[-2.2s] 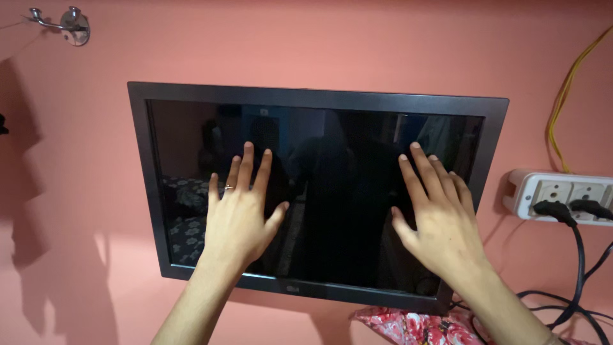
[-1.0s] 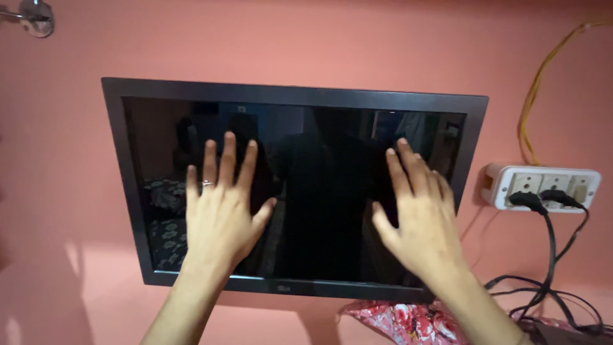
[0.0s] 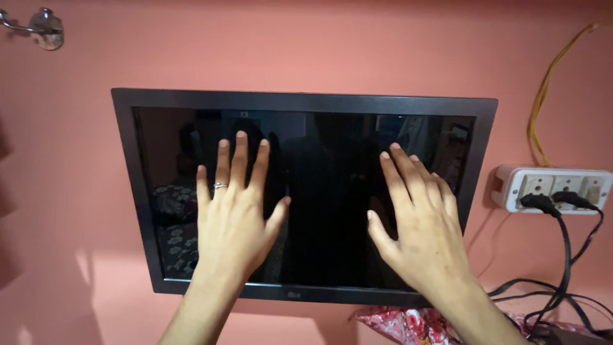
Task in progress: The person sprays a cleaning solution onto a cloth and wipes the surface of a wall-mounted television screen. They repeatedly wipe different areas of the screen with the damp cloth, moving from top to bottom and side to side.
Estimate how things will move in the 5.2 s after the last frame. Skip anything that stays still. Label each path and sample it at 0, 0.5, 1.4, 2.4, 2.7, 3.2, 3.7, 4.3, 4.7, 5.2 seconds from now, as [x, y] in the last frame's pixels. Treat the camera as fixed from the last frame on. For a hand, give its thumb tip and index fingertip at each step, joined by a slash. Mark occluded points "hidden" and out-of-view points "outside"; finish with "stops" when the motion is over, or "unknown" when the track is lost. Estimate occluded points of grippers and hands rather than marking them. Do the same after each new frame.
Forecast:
left hand: [287, 202]/[262, 141] [290, 198]/[267, 136] [370, 207]/[348, 139] outside/[612, 170] outside outside outside outside outside outside
right hand: [372, 217]/[388, 154] [367, 217]/[384, 154] [461, 222]/[494, 153] outside outside unknown

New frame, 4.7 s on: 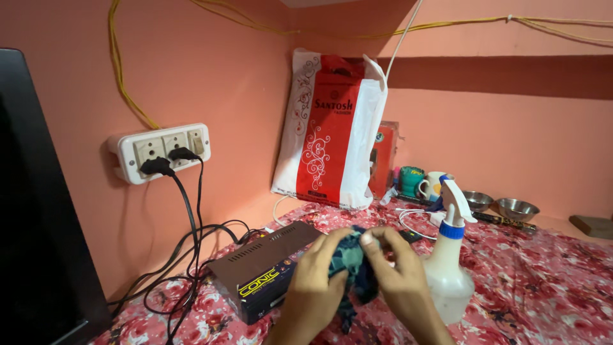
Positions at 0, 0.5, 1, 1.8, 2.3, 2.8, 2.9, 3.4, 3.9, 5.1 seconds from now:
green and navy patterned cloth: [352, 266] [351, 260] [359, 258] [355, 232] [379, 234] [542, 225] [553, 227] [497, 239] [406, 237] [404, 188]
white spray bottle with blue trigger: [445, 264] [445, 264] [445, 264] [445, 264] [445, 264] [445, 264] [446, 254] [416, 249] [341, 263] [344, 258]
left hand: [344, 273]/[346, 230] [329, 272]/[330, 243] [331, 308]/[334, 285] [348, 221]/[345, 208] [363, 236]/[346, 209] [442, 237]/[415, 221] [470, 256]/[437, 231] [429, 234]/[421, 234] [360, 236]/[358, 241] [365, 237]/[380, 220]
right hand: [369, 245]/[369, 247] [368, 243]/[357, 244] [379, 234]/[376, 232] [376, 225]/[369, 216] [381, 239]/[374, 231] [550, 230]/[545, 222] [557, 228]/[549, 222] [500, 243]/[491, 238] [420, 233]/[410, 236] [407, 192]/[401, 187]

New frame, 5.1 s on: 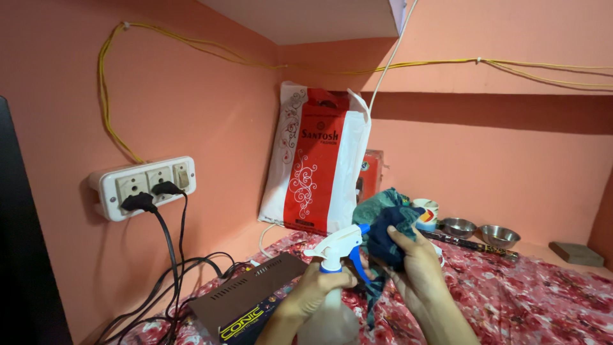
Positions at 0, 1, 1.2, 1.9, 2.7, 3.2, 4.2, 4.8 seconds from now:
green and navy patterned cloth: [387, 228] [389, 226] [392, 227] [401, 228] [434, 217] [344, 174] [186, 268] [28, 303]
left hand: [351, 275]/[366, 256] [349, 280]/[358, 241] [354, 280]/[361, 256] [345, 294]/[319, 292] [352, 284]/[308, 245] [282, 250]/[246, 203] [143, 258]/[155, 242] outside
right hand: [392, 227]/[386, 222] [400, 227]/[393, 222] [400, 224]/[392, 224] [408, 224]/[399, 223] [447, 210]/[439, 205] [359, 168]/[346, 160] [210, 254]/[210, 233] [76, 268]/[29, 272]

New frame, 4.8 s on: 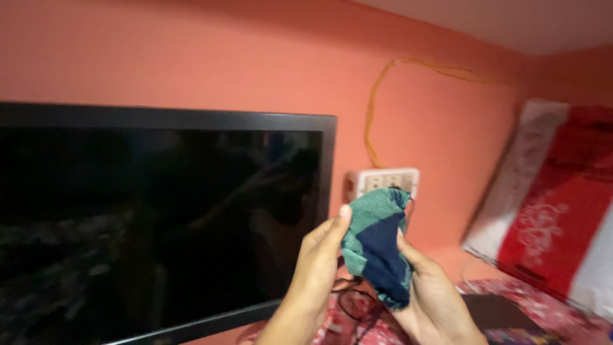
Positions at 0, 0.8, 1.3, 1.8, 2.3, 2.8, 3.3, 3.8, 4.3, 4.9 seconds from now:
green and navy patterned cloth: [377, 243] [242, 223] [266, 124] [223, 97] [225, 105] [256, 116] [262, 125] [277, 125] [284, 124] [298, 119]
left hand: [344, 214]/[365, 224] [211, 207]/[203, 191] [167, 132]/[146, 89] [164, 120]/[141, 83] [167, 135]/[149, 88] [171, 140]/[153, 94] [171, 139]/[153, 93] [170, 140]/[150, 95] [169, 135]/[152, 92] [236, 157]/[220, 89]
right hand: [400, 232]/[372, 225] [264, 202]/[245, 196] [254, 142]/[260, 111] [209, 123]/[212, 92] [217, 126]/[225, 103] [249, 132]/[255, 108] [260, 138]/[237, 113] [259, 128]/[256, 106] [269, 131]/[266, 102] [284, 120]/[288, 97]

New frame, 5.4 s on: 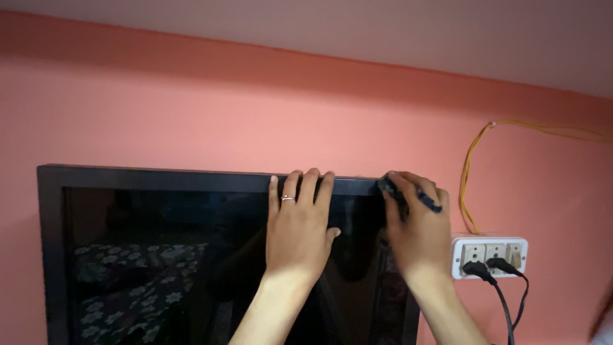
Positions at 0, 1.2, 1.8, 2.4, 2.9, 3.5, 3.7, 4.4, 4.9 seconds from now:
green and navy patterned cloth: [406, 194] [445, 230] [432, 244] [433, 235] [428, 252] [420, 250] [420, 275] [420, 264] [424, 275]
left hand: [337, 231]/[330, 170] [339, 236]/[333, 170] [337, 237]/[332, 171] [337, 239]/[332, 173] [339, 246]/[330, 187] [339, 296]/[333, 243] [339, 300]/[331, 248] [335, 313]/[323, 261] [330, 322]/[322, 266]
right hand: [388, 196]/[392, 177] [432, 232]/[429, 220] [420, 250]/[416, 232] [424, 246]/[419, 229] [419, 262]/[415, 242] [411, 257]/[407, 241] [410, 284]/[404, 264] [406, 274]/[407, 259] [412, 285]/[411, 270]

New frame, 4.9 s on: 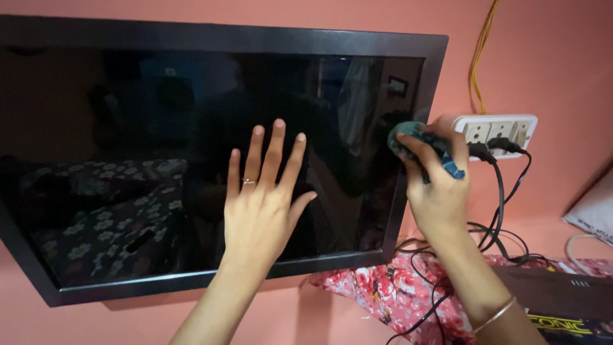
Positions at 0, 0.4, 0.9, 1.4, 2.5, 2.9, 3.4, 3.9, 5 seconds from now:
green and navy patterned cloth: [420, 146] [422, 137] [420, 152] [427, 92] [400, 74] [410, 71] [352, 73] [358, 82] [368, 57]
left hand: [310, 196]/[301, 137] [313, 174]/[302, 114] [314, 123]/[310, 55] [308, 80]/outside [299, 42]/outside [294, 40]/outside [293, 44]/outside [295, 50]/outside [295, 62]/outside
right hand: [404, 158]/[405, 140] [409, 148]/[410, 127] [406, 165]/[408, 139] [412, 109]/[420, 70] [377, 85]/[396, 42] [386, 78]/[405, 39] [345, 97]/[349, 49] [346, 106]/[346, 57] [345, 74]/[349, 24]

